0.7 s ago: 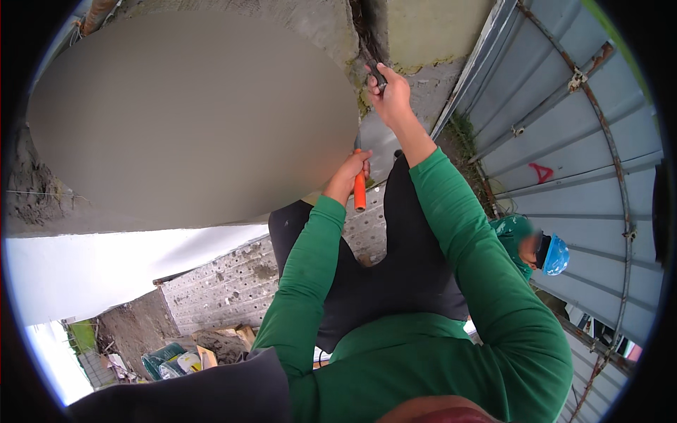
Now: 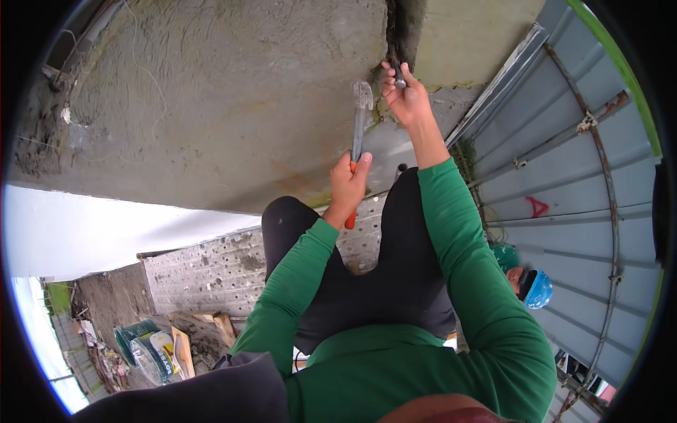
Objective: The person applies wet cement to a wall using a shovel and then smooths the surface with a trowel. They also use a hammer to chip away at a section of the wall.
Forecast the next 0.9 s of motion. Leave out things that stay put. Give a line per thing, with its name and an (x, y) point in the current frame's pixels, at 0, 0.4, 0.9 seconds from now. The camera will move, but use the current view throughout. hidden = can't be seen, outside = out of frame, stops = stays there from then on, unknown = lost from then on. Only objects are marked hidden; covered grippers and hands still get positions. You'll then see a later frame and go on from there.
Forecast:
claw hammer with orange handle: (357, 151) (374, 136) (379, 134)

